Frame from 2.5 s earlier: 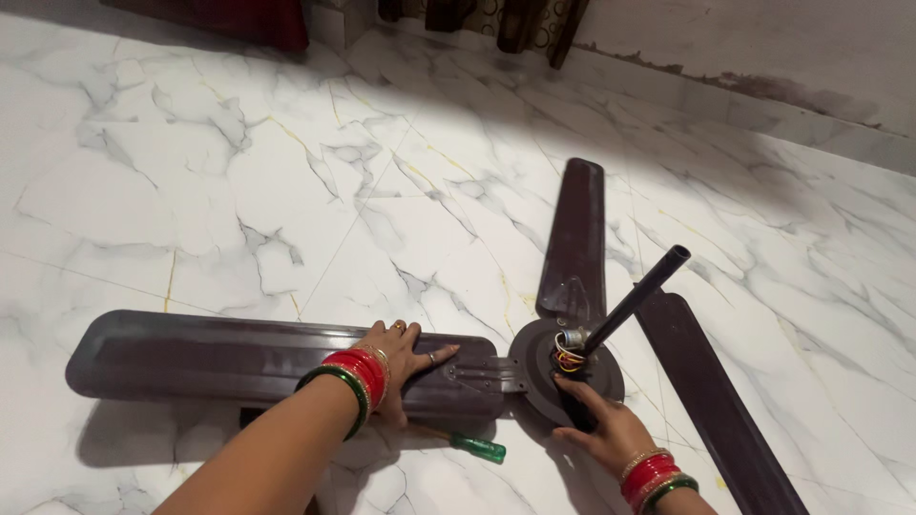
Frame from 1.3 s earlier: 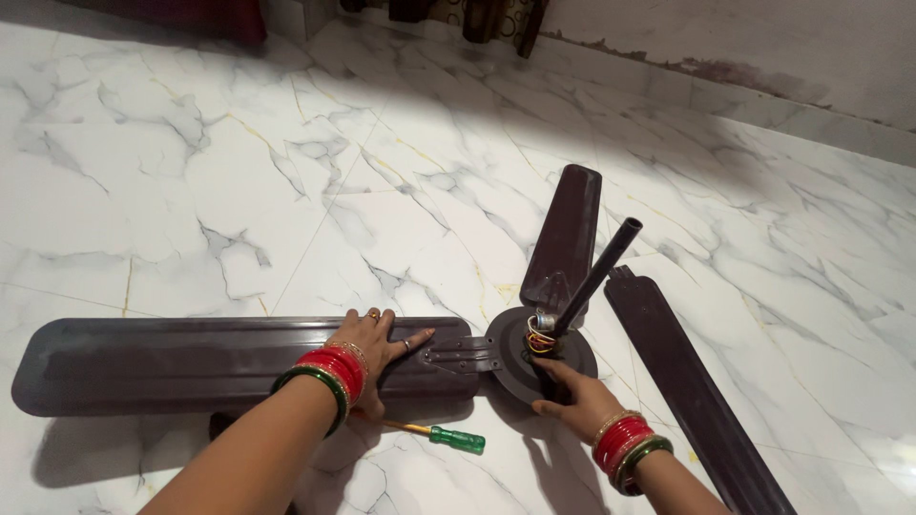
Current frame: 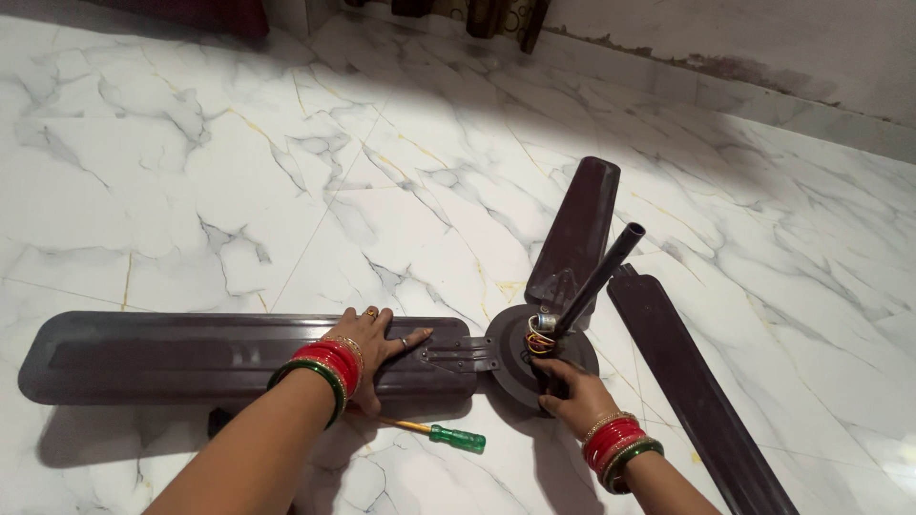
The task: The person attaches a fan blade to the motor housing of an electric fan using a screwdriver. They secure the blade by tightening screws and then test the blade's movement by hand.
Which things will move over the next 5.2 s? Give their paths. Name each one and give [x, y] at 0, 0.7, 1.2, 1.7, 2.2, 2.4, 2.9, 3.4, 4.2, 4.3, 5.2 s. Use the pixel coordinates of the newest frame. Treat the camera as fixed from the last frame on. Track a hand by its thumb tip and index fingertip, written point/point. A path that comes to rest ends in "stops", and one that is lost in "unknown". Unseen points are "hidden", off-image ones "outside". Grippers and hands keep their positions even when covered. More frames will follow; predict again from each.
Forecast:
dark brown fan blade: [255, 358] [259, 362] [260, 371] [262, 381] [270, 385] [266, 380] [253, 384] [263, 383] [253, 379] [259, 378] [276, 383]
left hand: [367, 420]/[426, 331] [368, 422]/[430, 335] [371, 434]/[429, 337] [374, 441]/[431, 338] [380, 438]/[433, 338] [381, 442]/[432, 339] [371, 446]/[427, 338] [375, 446]/[431, 343] [373, 444]/[429, 339] [376, 445]/[431, 340] [381, 438]/[436, 342]
right hand: [540, 402]/[533, 360] [540, 383]/[529, 355] [532, 374]/[526, 362] [533, 376]/[530, 360] [534, 374]/[531, 360] [533, 376]/[530, 362] [534, 378]/[532, 365] [531, 377]/[530, 363] [532, 379]/[529, 367] [532, 378]/[529, 365] [515, 370]/[511, 360]

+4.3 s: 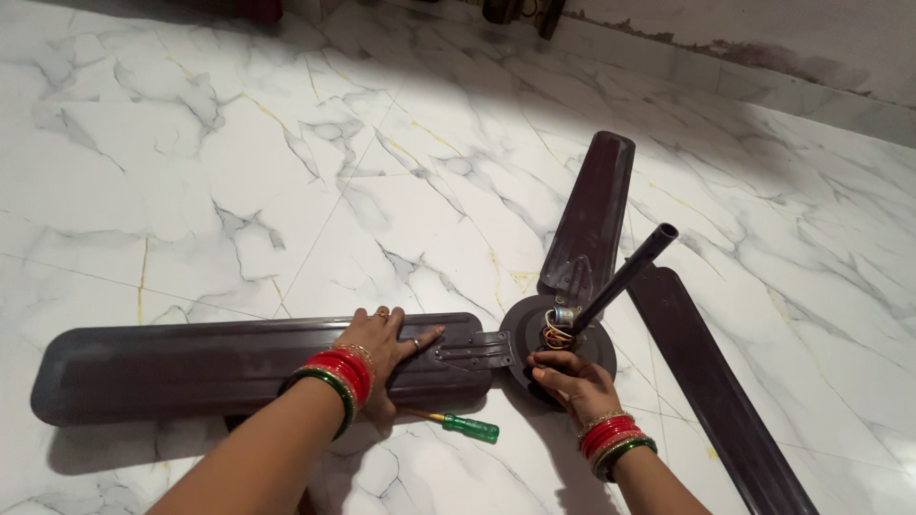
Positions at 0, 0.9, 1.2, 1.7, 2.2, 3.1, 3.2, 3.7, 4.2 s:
dark brown fan blade: [265, 366] [281, 371] [274, 377] stops
right hand: [537, 370]/[535, 357] [520, 362]/[517, 351] [516, 355]/[520, 343] [521, 347]/[522, 339] [520, 342]/[523, 336] [515, 344]/[512, 334] [514, 346]/[511, 335] [512, 348]/[513, 343] [513, 348]/[512, 344]

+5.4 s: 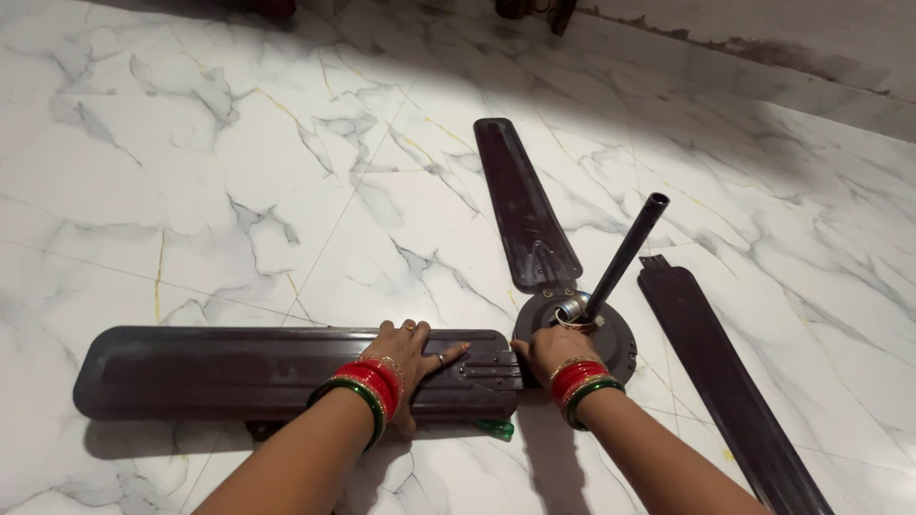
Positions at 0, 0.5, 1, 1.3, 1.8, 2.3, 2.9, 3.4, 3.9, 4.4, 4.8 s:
dark brown fan blade: [298, 372] [294, 371] [286, 377] [281, 368] [282, 362] [282, 361] [286, 368] [289, 378] stops
left hand: [406, 440]/[462, 344] [404, 439]/[461, 341] [405, 430]/[454, 333] [394, 401]/[456, 315] [402, 414]/[450, 322] [398, 418]/[450, 324] [396, 419]/[451, 325] [405, 429]/[457, 330] [406, 434]/[455, 332] [402, 435]/[458, 334] [408, 430]/[458, 336]
right hand: [512, 342]/[543, 365] [565, 412]/[568, 382] [564, 400]/[569, 352] [553, 397]/[556, 349] [559, 404]/[558, 355] [561, 402]/[556, 352] [562, 397]/[571, 351] [538, 339]/[520, 323] [534, 341]/[526, 337] stops

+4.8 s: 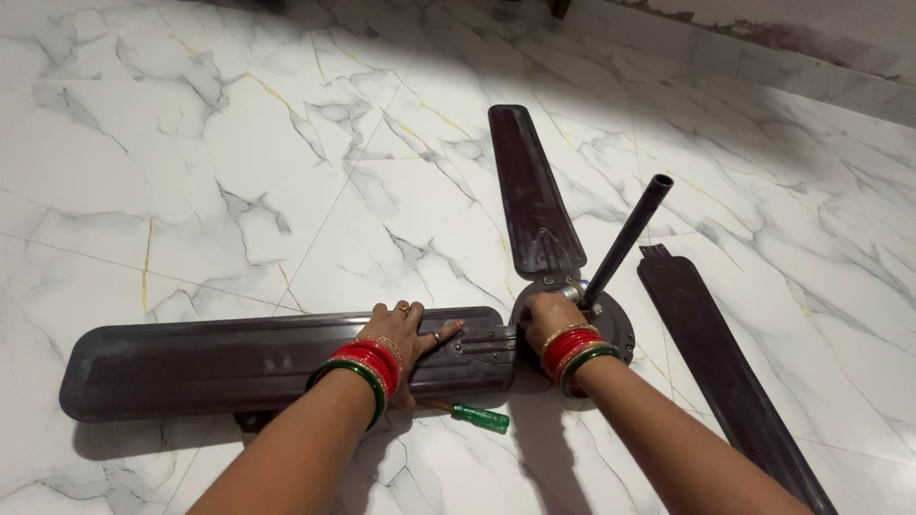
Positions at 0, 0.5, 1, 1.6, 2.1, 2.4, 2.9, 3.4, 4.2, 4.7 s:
dark brown fan blade: [289, 362] [291, 362] [285, 360] [288, 377] [306, 396] [290, 392] [295, 390] [278, 414] [278, 426] [275, 428]
fan motor housing with downrod and one blade: [571, 333] [572, 332] [571, 331] [568, 327] [565, 323] [564, 324] [577, 378] [591, 405] stops
left hand: [407, 417]/[457, 323] [406, 421]/[457, 321] [398, 417]/[455, 319] [412, 422]/[452, 320] [422, 415]/[455, 312] [409, 418]/[448, 316] [408, 434]/[455, 325] [405, 467]/[459, 354] [409, 489]/[474, 377] [414, 497]/[470, 379]
right hand: [531, 324]/[526, 323] [533, 323]/[524, 320] [576, 363]/[579, 354] [592, 330]/[599, 292] [557, 323]/[581, 297] [561, 315]/[579, 296] [575, 365]/[597, 347] [589, 396]/[614, 381] [593, 396]/[610, 380] [582, 401]/[590, 372]

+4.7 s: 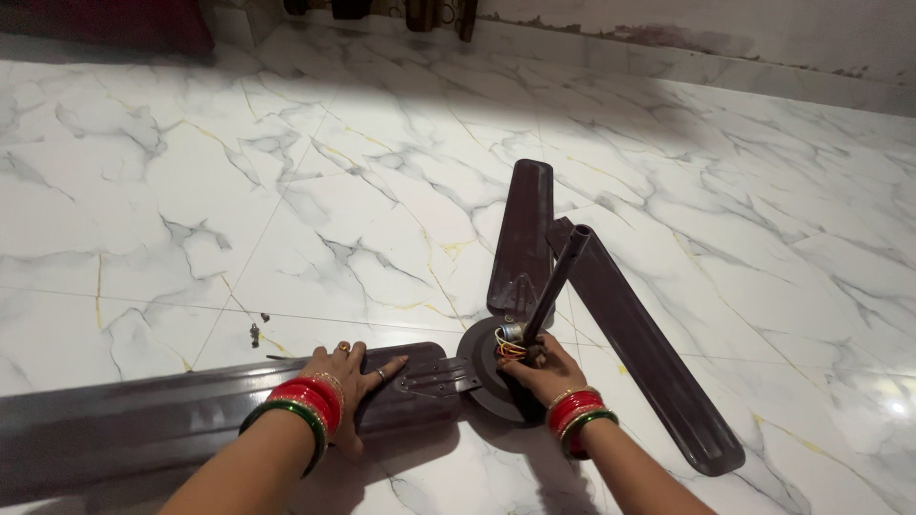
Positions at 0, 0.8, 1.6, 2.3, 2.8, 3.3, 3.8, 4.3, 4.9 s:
right hand: [500, 362]/[510, 339] [532, 395]/[552, 346] [531, 394]/[553, 344] [531, 392]/[554, 344] [531, 392]/[555, 344] [542, 368]/[565, 325] [560, 382]/[545, 375] [533, 372]/[519, 366] [479, 355]/[484, 350]

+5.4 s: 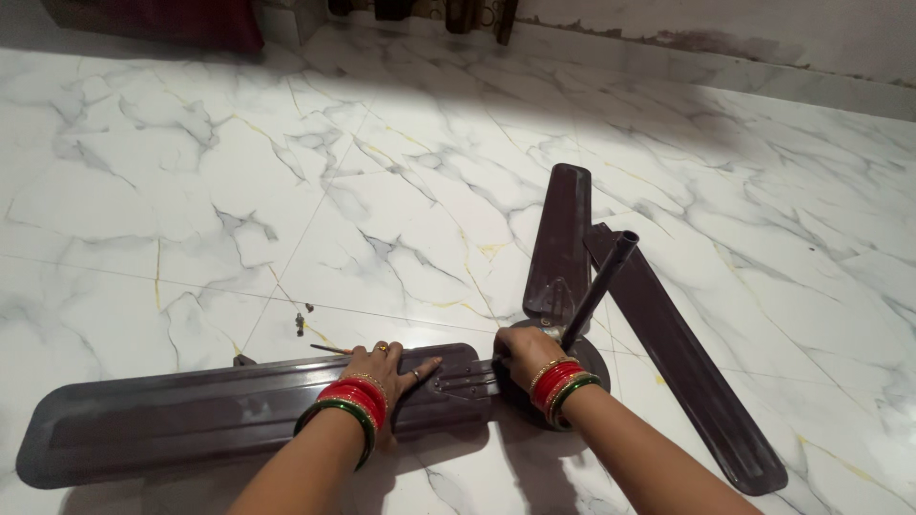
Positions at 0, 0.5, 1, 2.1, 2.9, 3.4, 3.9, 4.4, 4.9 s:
dark brown fan blade: [258, 409] [261, 408] [261, 405] [260, 408] [261, 404] [263, 404] [286, 428] [296, 429] [299, 428]
left hand: [389, 458]/[434, 356] [387, 457]/[436, 356] [386, 461]/[433, 359] [387, 457]/[434, 358] [384, 459]/[433, 359] [386, 459]/[436, 360] [389, 460]/[418, 372] [391, 463]/[422, 376] [392, 468]/[425, 378]
right hand: [509, 359]/[503, 355] [504, 357]/[494, 354] [513, 360]/[497, 358] [502, 356]/[507, 354] [503, 361]/[498, 352] [499, 358]/[504, 355] [414, 341]/[419, 330] [372, 343]/[373, 334] [373, 350]/[384, 343]

